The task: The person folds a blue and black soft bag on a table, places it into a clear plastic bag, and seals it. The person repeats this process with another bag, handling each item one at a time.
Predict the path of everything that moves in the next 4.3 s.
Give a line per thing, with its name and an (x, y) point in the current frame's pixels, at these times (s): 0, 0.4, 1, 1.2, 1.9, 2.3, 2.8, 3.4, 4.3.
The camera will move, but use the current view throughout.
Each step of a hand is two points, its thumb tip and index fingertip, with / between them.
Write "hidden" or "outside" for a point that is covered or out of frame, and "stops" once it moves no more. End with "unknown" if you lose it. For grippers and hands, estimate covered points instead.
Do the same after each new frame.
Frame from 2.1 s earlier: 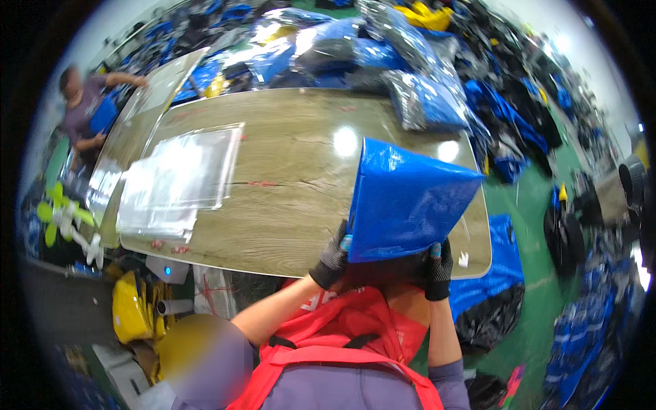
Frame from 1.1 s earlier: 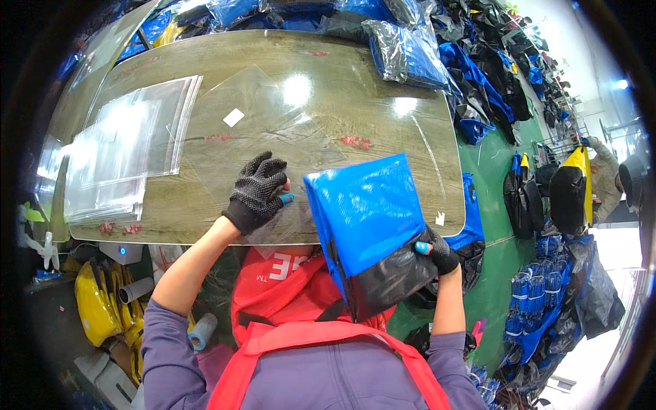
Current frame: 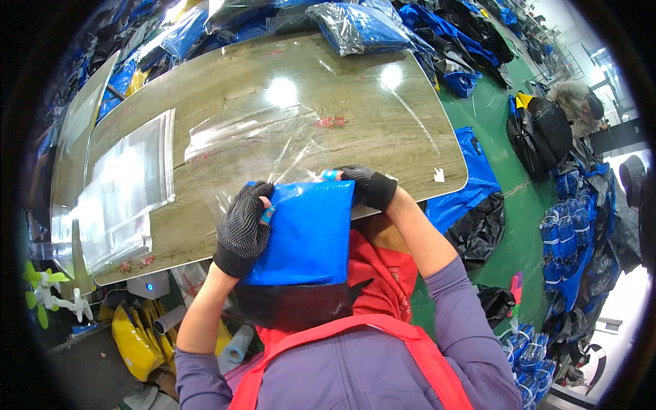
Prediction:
folded blue and black soft bag: (299, 249) (302, 247) (310, 255) (316, 256) (316, 256) (338, 253) (338, 250) (326, 254) (330, 255)
clear plastic bag: (264, 159) (279, 134) (299, 157) (308, 157) (328, 185) (341, 188) (332, 181) (328, 186) (333, 193)
left hand: (268, 212)/(268, 201) (268, 209)/(265, 194) (262, 219)/(258, 204) (277, 215)/(266, 201) (284, 265)/(273, 226) (278, 238)/(276, 230) (278, 264)/(279, 257) (287, 269)/(286, 266) (275, 202)/(276, 189)
right hand: (338, 171)/(331, 179) (339, 188)/(330, 195) (360, 227)/(356, 218) (371, 200)/(367, 197) (352, 236)/(345, 233) (367, 240)/(364, 242) (377, 263)/(370, 254) (370, 280)/(365, 278) (364, 308)/(355, 286)

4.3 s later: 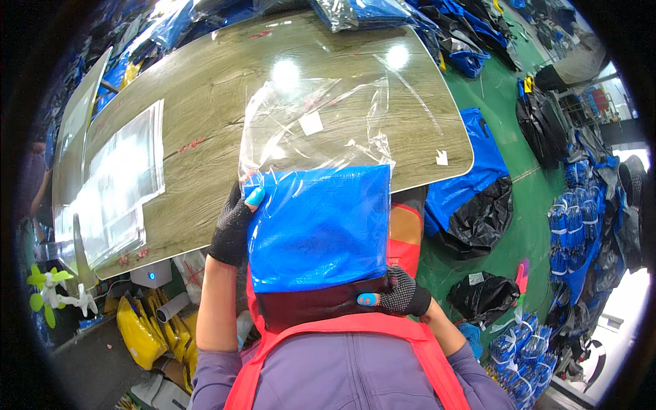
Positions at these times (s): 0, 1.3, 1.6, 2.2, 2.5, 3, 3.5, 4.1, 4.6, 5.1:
folded blue and black soft bag: (320, 244) (329, 240) (319, 246) (337, 247) (338, 245) (334, 241) (335, 244) (332, 245) (337, 247) (321, 247)
clear plastic bag: (318, 179) (327, 178) (330, 190) (344, 211) (348, 211) (327, 208) (334, 214) (331, 218) (334, 231) (321, 243)
left hand: (260, 189)/(264, 175) (290, 265)/(279, 230) (262, 230)/(271, 214) (309, 305)/(283, 271) (284, 288)/(273, 254) (282, 263)/(276, 230) (285, 256)/(286, 227) (271, 250)/(273, 248) (276, 251)/(276, 221) (274, 245)/(276, 224)
right hand: (356, 301)/(349, 276) (378, 246)/(368, 230) (369, 236)/(356, 231) (370, 286)/(362, 271) (361, 305)/(368, 275) (388, 272)/(379, 253) (383, 236)/(372, 218) (381, 228)/(372, 227) (375, 232)/(363, 219) (368, 238)/(358, 226)

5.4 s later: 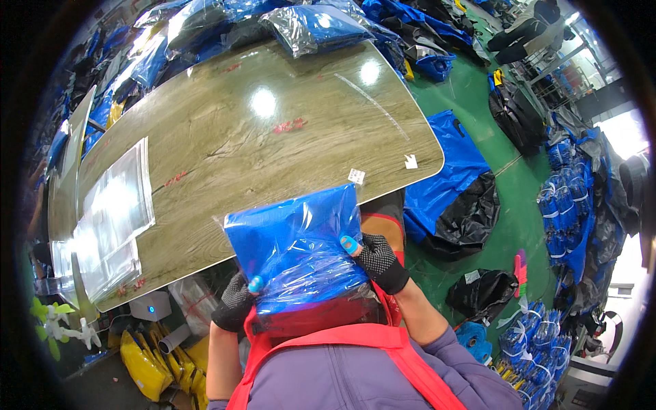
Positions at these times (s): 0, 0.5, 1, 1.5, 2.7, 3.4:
folded blue and black soft bag: (302, 260) (333, 271) (284, 240) (302, 267) (317, 241) (310, 242)
clear plastic bag: (302, 260) (330, 268) (284, 242) (302, 269) (318, 238) (308, 235)
left hand: (260, 270)/(264, 251) (274, 284)/(278, 269) (197, 211)/(202, 170) (243, 219)/(242, 223) (245, 211)/(256, 203) (231, 200)/(239, 193)
right hand: (343, 234)/(339, 240) (395, 207)/(351, 211) (338, 242)/(336, 173) (334, 215)/(339, 203) (351, 190)/(345, 186) (338, 197)/(339, 190)

